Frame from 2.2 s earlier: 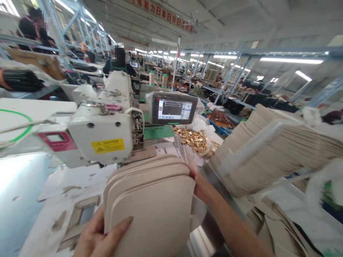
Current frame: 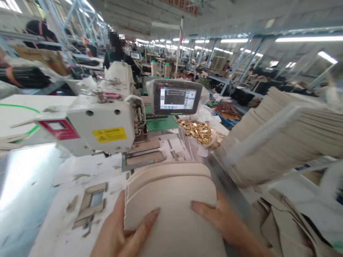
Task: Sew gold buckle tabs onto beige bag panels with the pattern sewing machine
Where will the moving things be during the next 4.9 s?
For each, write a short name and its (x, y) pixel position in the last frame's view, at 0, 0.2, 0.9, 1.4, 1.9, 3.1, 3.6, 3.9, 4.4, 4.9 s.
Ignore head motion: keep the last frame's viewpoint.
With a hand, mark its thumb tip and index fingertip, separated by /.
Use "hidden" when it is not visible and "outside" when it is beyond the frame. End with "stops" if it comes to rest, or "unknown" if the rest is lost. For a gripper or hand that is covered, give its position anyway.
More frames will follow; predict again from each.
stack of beige bag panels: (171, 213) (174, 222) (166, 228) (165, 208) stops
single beige bag panel: hidden hidden hidden (173, 230) (166, 210) hidden hidden hidden (153, 160) (152, 158)
left hand: (153, 206)/(142, 188) (153, 212)/(144, 204) (139, 212)/(137, 194) (137, 238)/(137, 249) (135, 204)/(135, 183) (108, 226)/(105, 246) unknown
right hand: (193, 207)/(187, 187) (189, 202)/(183, 187) (183, 204)/(184, 177) (183, 208)/(179, 182) (191, 193)/(181, 189) unknown

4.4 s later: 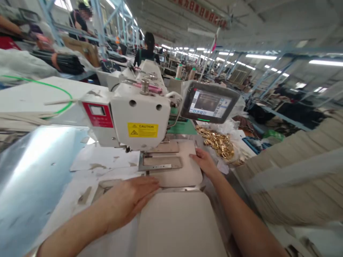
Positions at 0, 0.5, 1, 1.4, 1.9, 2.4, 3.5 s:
left hand: (153, 194)/(163, 189) (160, 211)/(158, 186) (162, 213)/(158, 185) (160, 215)/(159, 184) (160, 211)/(158, 185) (160, 212)/(162, 187) (164, 210)/(158, 188)
right hand: (191, 155)/(190, 153) (186, 152)/(185, 150) (185, 152)/(184, 150) (187, 152)/(189, 142) (201, 179)/(192, 179) (199, 188)/(189, 177) (196, 190)/(186, 182)

